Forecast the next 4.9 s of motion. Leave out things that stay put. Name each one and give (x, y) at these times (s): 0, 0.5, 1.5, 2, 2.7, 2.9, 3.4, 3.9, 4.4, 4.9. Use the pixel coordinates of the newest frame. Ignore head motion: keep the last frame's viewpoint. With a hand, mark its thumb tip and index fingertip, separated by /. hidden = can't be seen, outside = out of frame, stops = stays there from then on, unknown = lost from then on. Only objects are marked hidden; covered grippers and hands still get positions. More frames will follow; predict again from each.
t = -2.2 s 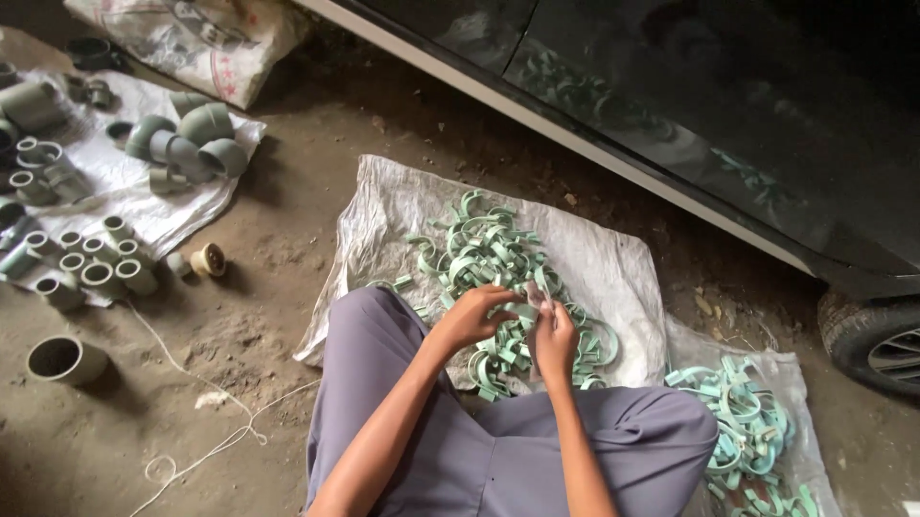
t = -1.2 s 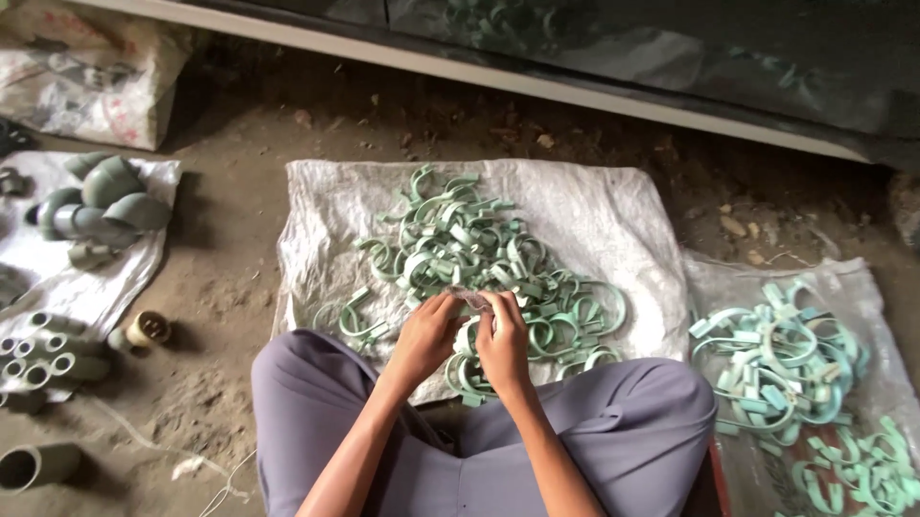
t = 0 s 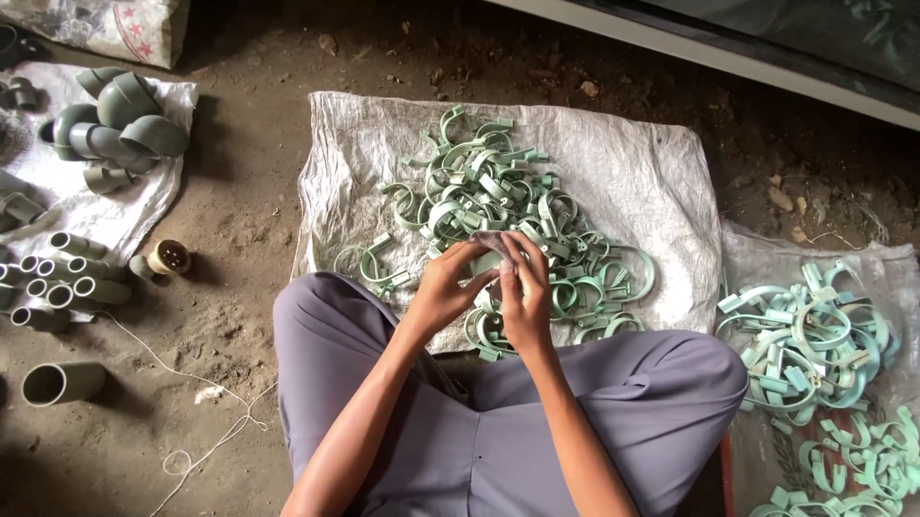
mint green plastic pipe clamp: (486, 258) (480, 257) (482, 263) (499, 258) (492, 248) (487, 234) (471, 241) (477, 245) (488, 245) (471, 261)
small pinkish-brown cloth: (497, 250) (497, 261) (494, 280) (512, 288) (559, 271) (544, 262) (502, 252) (518, 267) (554, 266) (528, 261)
left hand: (500, 275)/(495, 254) (488, 271)/(485, 261) (494, 277)/(498, 251) (503, 268)/(504, 245) (489, 259)/(491, 238) (478, 247)/(487, 234) (453, 243)/(466, 241) (465, 245)/(475, 243) (465, 242)/(486, 253) (467, 242)/(489, 259)
right hand: (507, 262)/(503, 234) (502, 269)/(493, 257) (507, 265)/(489, 259) (535, 250)/(526, 239) (584, 245)/(585, 235) (550, 246)/(550, 238) (510, 259)/(500, 249) (516, 262)/(506, 255) (564, 245)/(553, 239) (529, 258)/(525, 248)

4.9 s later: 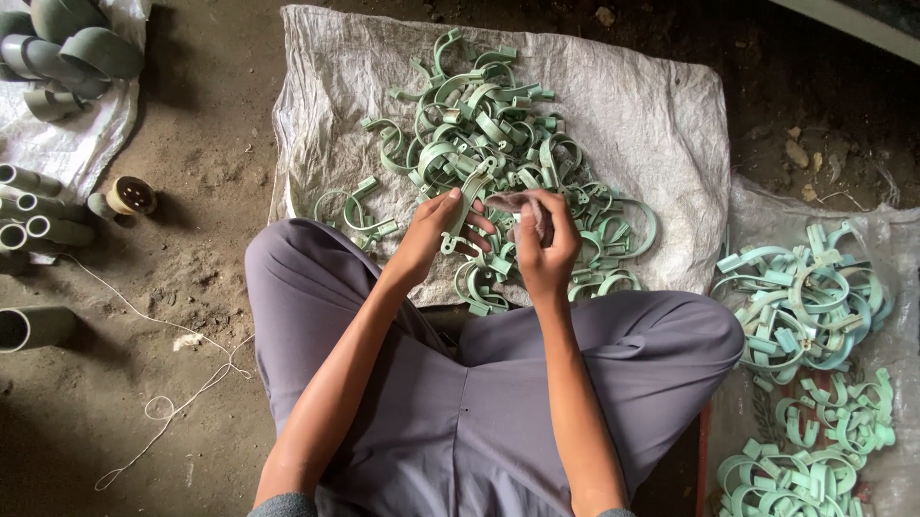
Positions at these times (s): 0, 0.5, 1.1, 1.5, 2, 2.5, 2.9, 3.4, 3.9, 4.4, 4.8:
mint green plastic pipe clamp: (463, 210) (477, 199) (469, 211) (458, 210) (463, 212) (470, 218) (469, 220) (448, 185) (454, 186) stops
small pinkish-brown cloth: (526, 213) (471, 231) (463, 257) (457, 280) (464, 273) (456, 295) (464, 279) (483, 266) (475, 249) (467, 251) (463, 253)
left hand: (459, 188)/(483, 208) (460, 190)/(487, 195) (452, 189)/(479, 194) (444, 184)/(478, 196) (446, 184)/(478, 194) (455, 193)/(487, 196) (456, 196)/(490, 207) (419, 169)/(451, 172) (429, 168)/(460, 170) (431, 168)/(460, 171) (434, 173)/(461, 176)
right hand: (528, 209)/(523, 197) (470, 231)/(467, 223) (446, 242)/(439, 240) (437, 266)/(431, 267) (438, 260)/(437, 249) (427, 283)/(426, 276) (437, 252)/(446, 240) (477, 221)/(476, 214) (455, 240)/(457, 226) (456, 240)/(435, 234) (455, 244)/(436, 244)

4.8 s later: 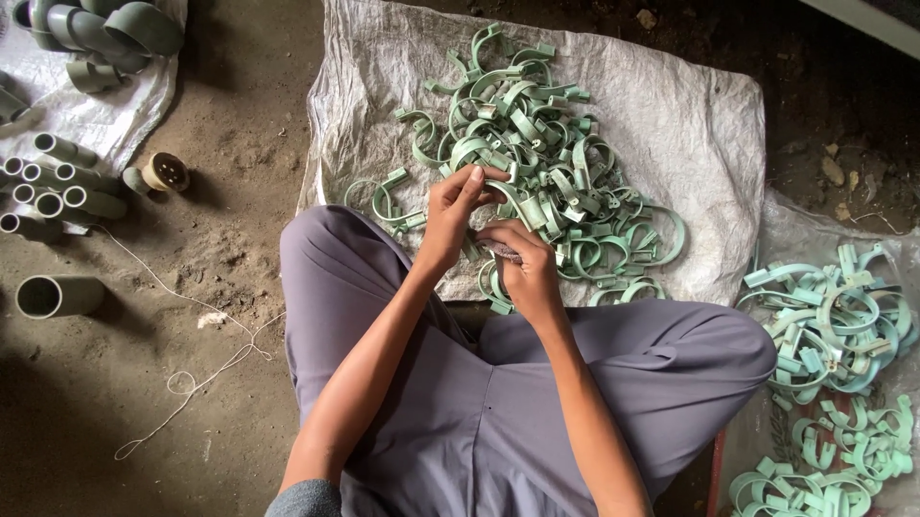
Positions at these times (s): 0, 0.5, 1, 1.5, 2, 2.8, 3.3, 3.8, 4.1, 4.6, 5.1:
mint green plastic pipe clamp: (502, 188) (504, 196) (506, 201) (495, 190) (510, 211) (498, 189) (446, 150) (512, 180) (503, 195) stops
small pinkish-brown cloth: (502, 250) (496, 253) (490, 253) (482, 252) (498, 259) (489, 251) (538, 272) (615, 247) (576, 219) (537, 215) (539, 220)
left hand: (479, 168)/(504, 173) (483, 177)/(507, 180) (488, 182)/(512, 186) (472, 169)/(495, 171) (504, 189)/(522, 190) (482, 171)/(497, 168) (405, 144)/(427, 138) (476, 170)/(503, 163) (474, 185)/(500, 182) (481, 194)/(503, 190) (471, 194)/(498, 190)
right hand: (493, 241)/(475, 240) (479, 244)/(470, 240) (481, 244)/(475, 249) (478, 248)/(468, 246) (493, 250)/(484, 250) (491, 252)/(478, 258) (545, 253)/(528, 241) (673, 210)/(685, 180) (608, 197)/(612, 179) (541, 200)/(537, 200) (554, 203)/(540, 211)

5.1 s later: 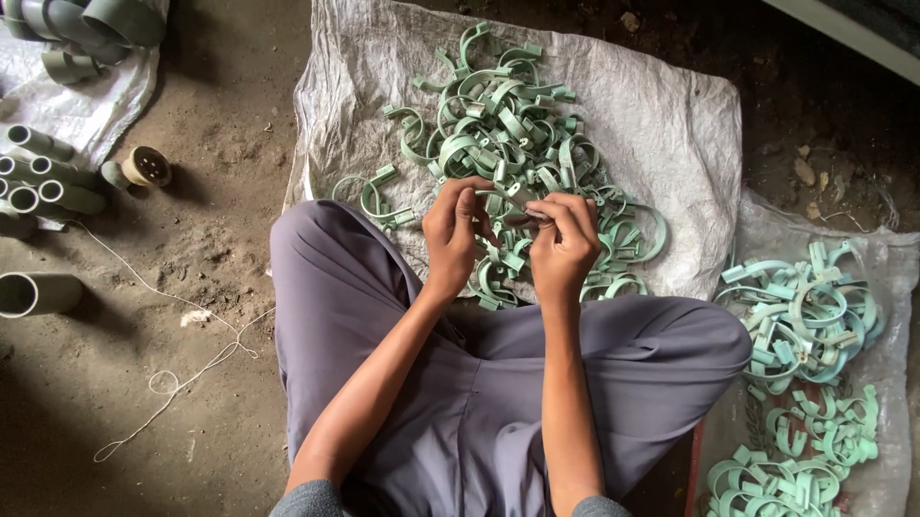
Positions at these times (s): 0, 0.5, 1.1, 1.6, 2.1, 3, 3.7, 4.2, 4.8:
mint green plastic pipe clamp: (494, 198) (477, 179) (515, 190) (510, 190) (514, 215) (531, 217) (530, 193) (519, 199) (520, 211)
small pinkish-brown cloth: (529, 217) (533, 218) (558, 217) (534, 216) (539, 220) (590, 211) (554, 258) (569, 216) (554, 213)
left hand: (463, 191)/(489, 187) (431, 178)/(459, 161) (500, 203)/(495, 163) (512, 214)/(505, 172) (522, 231)/(521, 215) (514, 229)/(523, 224) (512, 225)/(522, 208) (497, 200)/(509, 207) (514, 211)/(515, 213)
right hand: (543, 200)/(530, 208) (545, 206)/(530, 213) (566, 200)/(574, 184) (534, 206)/(526, 205) (545, 203)/(541, 200) (600, 201)/(590, 197) (575, 230)/(558, 230) (582, 217)/(586, 207) (554, 217)/(550, 218)

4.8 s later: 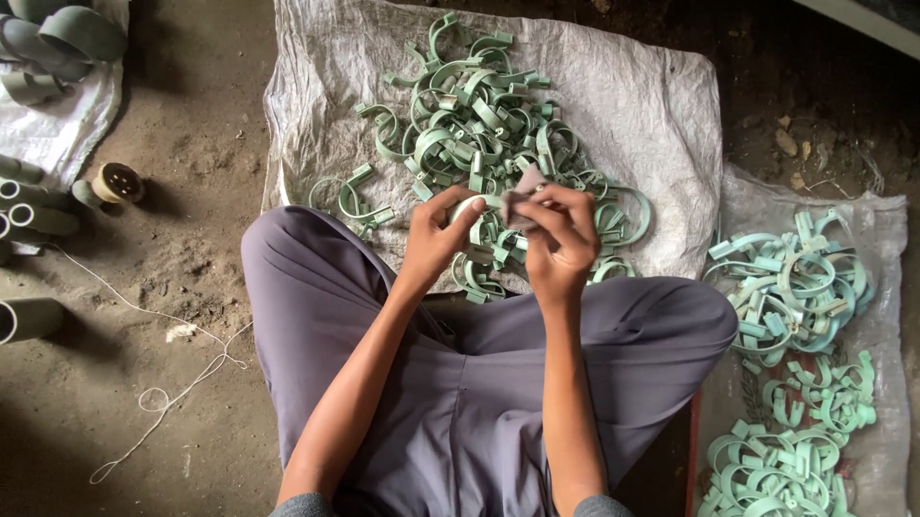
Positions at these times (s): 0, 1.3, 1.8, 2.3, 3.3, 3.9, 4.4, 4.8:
mint green plastic pipe clamp: (490, 201) (492, 213) (482, 216) (485, 211) (488, 210) (485, 188) (481, 202) (512, 211)
small pinkish-brown cloth: (523, 201) (524, 219) (505, 220) (505, 240) (509, 245) (535, 209) (544, 199) (525, 182)
left hand: (484, 202)/(486, 204) (501, 227)/(499, 203) (494, 231)/(489, 211) (494, 227)/(489, 206) (490, 220)/(487, 207) (482, 197)/(486, 197) (497, 216)/(489, 197) (507, 233)/(516, 224)
right hand: (524, 205)/(520, 207) (526, 204)/(515, 203) (509, 206)/(492, 212) (517, 211)/(499, 204) (509, 213)/(500, 205) (538, 199)/(530, 186) (570, 194)/(568, 180) (541, 195)/(532, 199)

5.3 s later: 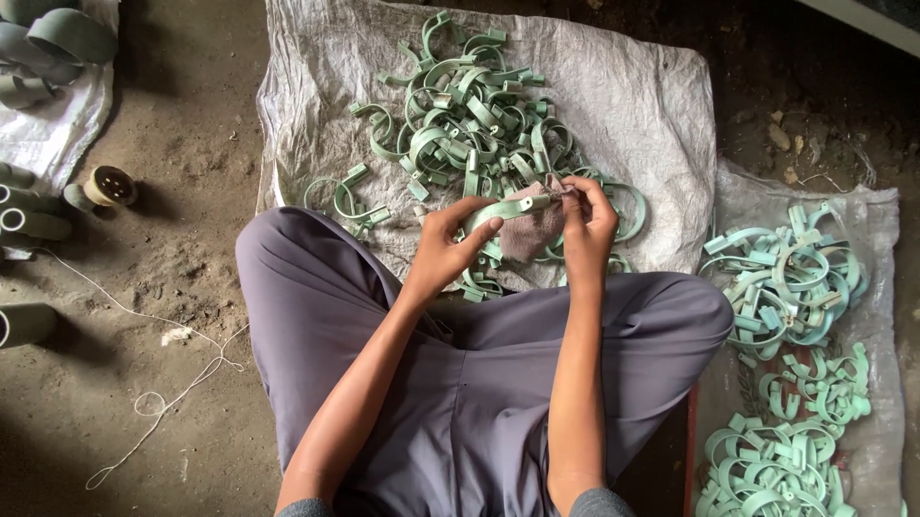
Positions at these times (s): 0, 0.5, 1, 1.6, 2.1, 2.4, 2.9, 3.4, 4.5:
mint green plastic pipe clamp: (499, 210) (466, 182) (477, 195) (474, 190) (483, 195) (484, 197) (483, 194) (478, 181) (480, 199)
small pinkish-brown cloth: (533, 224) (575, 212) (511, 219) (511, 223) (501, 223) (499, 225) (502, 230) (528, 218) (503, 218)
left hand: (498, 225)/(500, 204) (439, 189)/(465, 188) (451, 191)/(474, 201) (448, 190)/(472, 196) (457, 192)/(483, 201) (463, 192)/(486, 201) (460, 184)/(480, 181) (455, 182)/(467, 170) (490, 203)/(478, 155)
right hand: (569, 191)/(561, 181) (599, 186)/(597, 174) (530, 192)/(525, 184) (566, 196)/(522, 184) (520, 205)/(522, 197) (513, 204)/(515, 206) (518, 203)/(515, 213) (563, 190)/(566, 195) (508, 194)/(501, 188)

